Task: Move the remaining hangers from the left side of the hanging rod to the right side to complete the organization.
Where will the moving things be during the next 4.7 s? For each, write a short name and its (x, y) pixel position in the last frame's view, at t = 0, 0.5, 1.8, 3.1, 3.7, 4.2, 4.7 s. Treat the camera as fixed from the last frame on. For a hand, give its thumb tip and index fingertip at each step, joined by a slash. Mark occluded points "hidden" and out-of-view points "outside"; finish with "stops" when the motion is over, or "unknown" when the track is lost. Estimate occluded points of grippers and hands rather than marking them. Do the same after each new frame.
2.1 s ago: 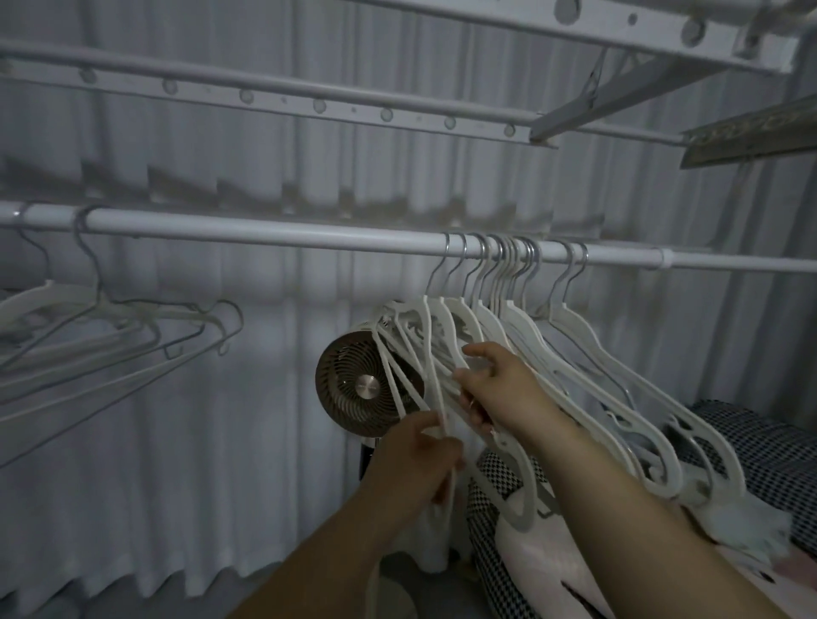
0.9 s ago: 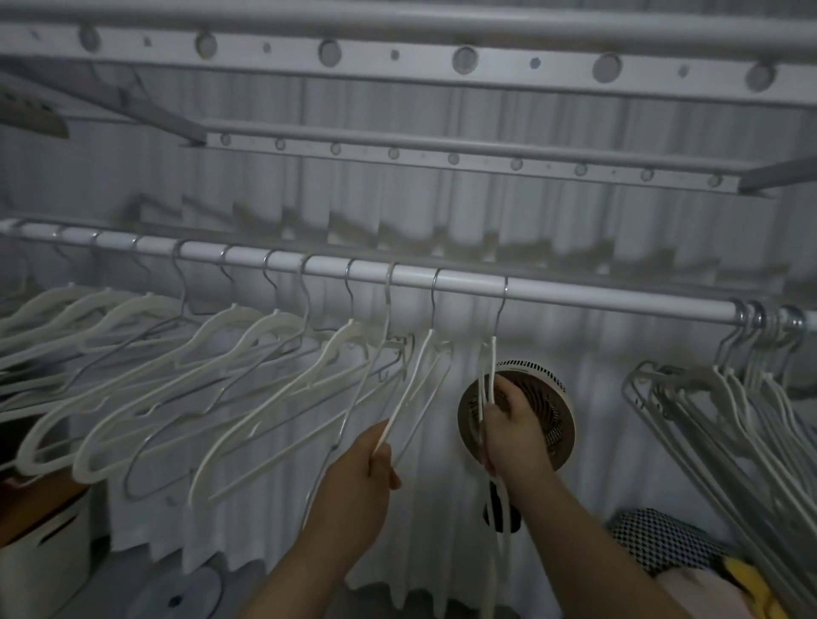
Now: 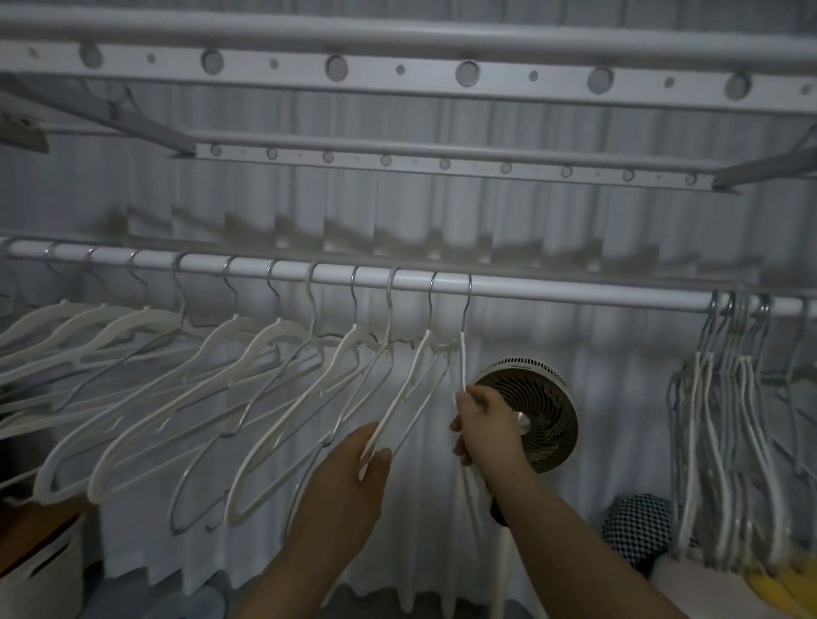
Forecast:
white plastic hanger: (408, 402) (541, 421) (541, 421) (541, 421) (419, 400) (418, 400) (394, 410)
white plastic hanger: (466, 428) (576, 423) (576, 423) (576, 423) (452, 407) (459, 407) (477, 407)
white plastic hanger: hidden (762, 448) (702, 426) (520, 414) (550, 422) stops
grey wire hanger: hidden hidden (731, 450) (554, 443) (548, 439) (567, 436) (574, 439)
left hand: (381, 437)/(376, 408) (529, 432)/(563, 428) (586, 449)/(597, 433) (446, 451)/(464, 462) (422, 427)/(415, 427) (418, 449)/(416, 433) (439, 419)/(437, 416)
right hand: (459, 391)/(458, 382) (626, 387)/(620, 374) (672, 404)/(692, 370) (537, 388)/(540, 359) (531, 389)/(537, 356) (549, 392)/(549, 365) (555, 391)/(558, 361)

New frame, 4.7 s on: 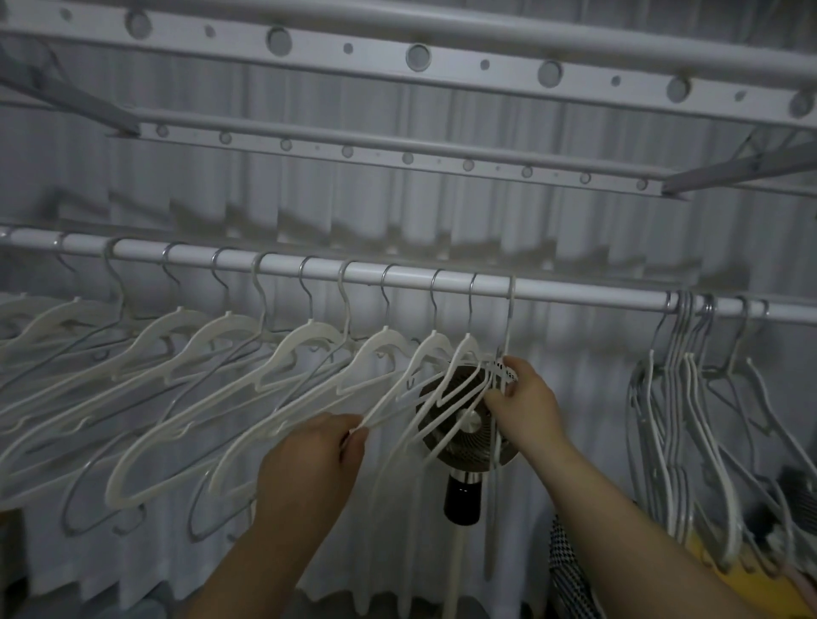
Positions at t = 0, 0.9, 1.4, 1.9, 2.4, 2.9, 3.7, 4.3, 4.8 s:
white plastic hanger: (402, 402) (395, 419) stops
white plastic hanger: (444, 415) (431, 406) (456, 407) (469, 428) stops
white plastic hanger: (651, 440) (651, 440) (651, 440) (651, 440) (678, 442) (604, 418) (688, 442) stops
grey wire hanger: hidden hidden hidden hidden hidden hidden (758, 471) (720, 461) (678, 454)
left hand: (361, 414)/(362, 412) (424, 447)/(410, 426) (418, 439)/(406, 418) (718, 478)/(681, 440) (717, 486)/(760, 478) (555, 443)/(574, 431) (745, 478)/(726, 443) (720, 498)/(656, 434) (717, 479)/(726, 451)
right hand: (488, 386)/(494, 356) (484, 389)/(488, 359) (491, 382)/(508, 353) (723, 400)/(696, 386) (668, 398)/(663, 389) (641, 389)/(647, 368) (723, 414)/(710, 389) (696, 416)/(684, 386) (643, 406)/(643, 394)

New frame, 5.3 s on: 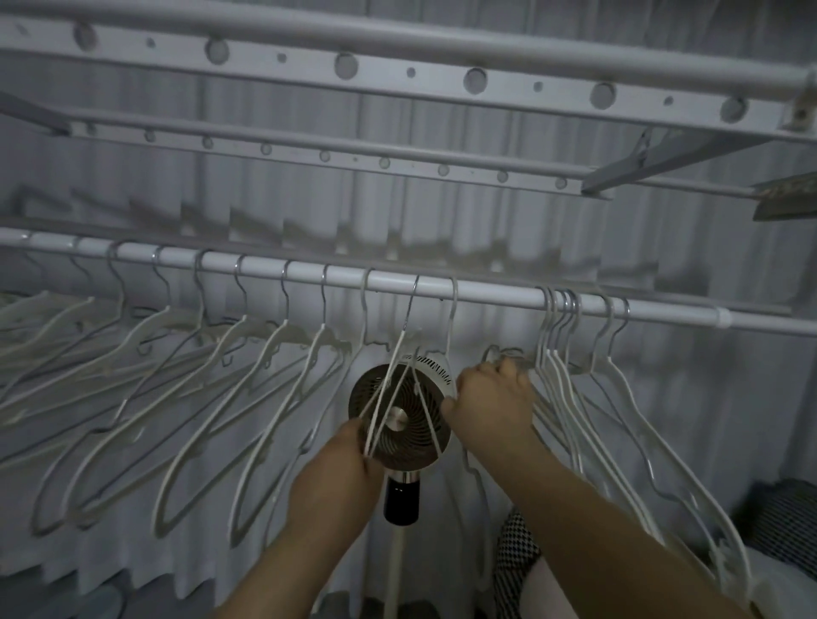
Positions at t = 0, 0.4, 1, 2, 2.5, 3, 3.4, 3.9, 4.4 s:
white plastic hanger: (393, 396) (391, 401) (366, 396) (338, 425) stops
grey wire hanger: (453, 428) (433, 426) (401, 428) (380, 441) stops
grey wire hanger: hidden hidden hidden (564, 465) (558, 456) (476, 432) (439, 433) (448, 433) (457, 437)
grey wire hanger: hidden hidden hidden hidden (592, 472) (537, 449) (497, 445) (520, 454) (525, 455)
left hand: (366, 439)/(363, 408) (357, 424)/(372, 408) (328, 415)/(335, 396) (615, 494)/(594, 454) (566, 473)/(558, 446) (451, 458)/(472, 438) (402, 453)/(426, 438) (414, 456)/(439, 437) (427, 457)/(443, 431)
right hand: (449, 390)/(462, 385) (425, 376)/(417, 387) (396, 375)/(392, 384) (599, 412)/(588, 404) (545, 404)/(541, 395) (511, 398)/(505, 377) (480, 391)/(481, 371) (512, 400)/(517, 370) (519, 402)/(520, 379)

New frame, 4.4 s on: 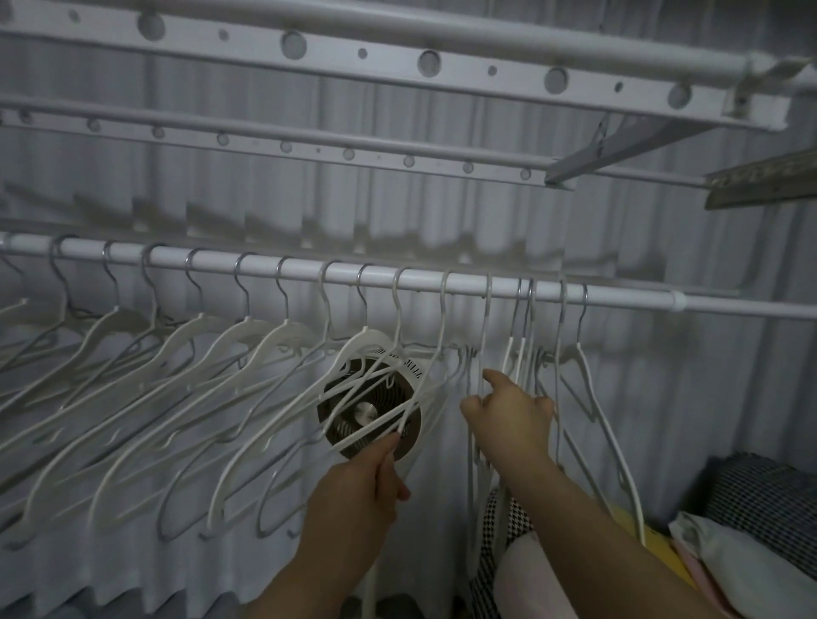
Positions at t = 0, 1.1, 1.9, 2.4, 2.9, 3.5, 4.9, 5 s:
grey wire hanger: (415, 428) (429, 444) stops
grey wire hanger: (479, 440) (490, 442) (541, 449) (499, 438) (496, 434) (507, 447) stops
white plastic hanger: (502, 428) (502, 428) (518, 440) (585, 442) (660, 446) (672, 450) (557, 406) (553, 408)
white plastic hanger: (517, 428) (517, 428) (519, 438) (582, 441) (650, 445) (637, 447) (621, 430) (626, 432)
grey wire hanger: hidden (531, 456) (594, 454) (662, 457) (737, 462) (749, 463) (689, 443) (693, 446)
grey wire hanger: (562, 440) (562, 457) (582, 453) (644, 455) (713, 460) (724, 461) (669, 443) (672, 445)
white plastic hanger: (603, 434) (574, 444) (547, 443) (602, 446) (663, 448) (656, 449) (630, 431) (633, 433)
left hand: (382, 449)/(400, 421) (468, 453)/(476, 420) (560, 466)/(525, 434) (498, 470)/(477, 430) (488, 466)/(440, 421) (681, 482)/(673, 477) (463, 429)/(480, 438) (456, 431)/(466, 439)
right hand: (476, 389)/(478, 367) (532, 370)/(544, 341) (513, 415)/(509, 425) (583, 420)/(585, 415) (643, 420)/(643, 417) (639, 416)/(640, 422) (610, 411)/(623, 416) (612, 412)/(627, 418)

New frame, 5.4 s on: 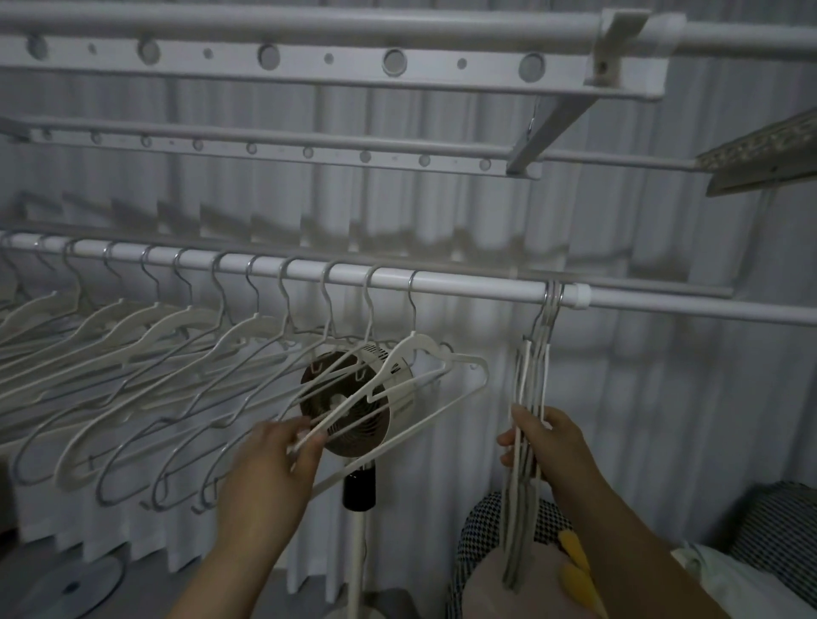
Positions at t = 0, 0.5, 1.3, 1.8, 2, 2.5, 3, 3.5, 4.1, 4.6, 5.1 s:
white plastic hanger: (389, 402) (390, 429) stops
white plastic hanger: (520, 434) (529, 445) (499, 421) (454, 415) (439, 407) (491, 436) stops
grey wire hanger: (525, 453) (524, 455) (535, 460) (523, 453) (519, 454) (500, 450) (529, 449) (503, 436) (459, 438) (484, 443) (471, 443)
grey wire hanger: (530, 453) (540, 459) (553, 463) (535, 455) (530, 456) (524, 458) (560, 454) (586, 482) (550, 476) (559, 479) (550, 475)
white plastic hanger: (540, 440) (542, 448) (563, 451) (548, 451) (543, 450) (545, 447) (560, 445) (590, 464) (564, 458) (573, 465) (600, 459)
left hand: (315, 429)/(313, 417) (534, 481)/(510, 472) (436, 448)/(462, 459) (387, 451)/(398, 443) (370, 443)/(383, 436) (487, 457)/(469, 447) (518, 469)/(524, 476) (468, 453)/(460, 510) (432, 456)/(432, 486) (458, 458)/(444, 516) (526, 469)/(506, 426)
right hand: (506, 403)/(507, 412) (504, 409)/(511, 421) (531, 414)/(535, 420) (516, 415)/(521, 422) (511, 414)/(519, 421) (518, 411)/(517, 414) (529, 422)/(536, 409) (570, 441)/(551, 441) (541, 430)/(536, 412) (547, 430)/(545, 414) (590, 419)/(585, 395)

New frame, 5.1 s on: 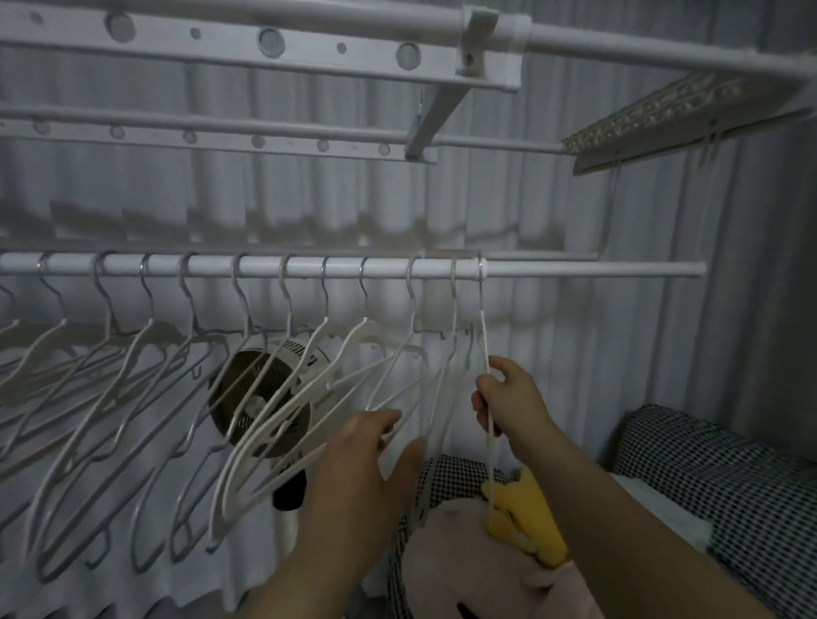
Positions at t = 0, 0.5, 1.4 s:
grey wire hanger: (440, 428) (454, 405) (459, 409)
white plastic hanger: (489, 408) (519, 403) (498, 410)
left hand: (419, 427)/(402, 392) (421, 437)/(424, 443) (421, 440)/(431, 446)
right hand: (478, 375)/(475, 355) (509, 379)/(499, 362) (489, 378)/(486, 359)

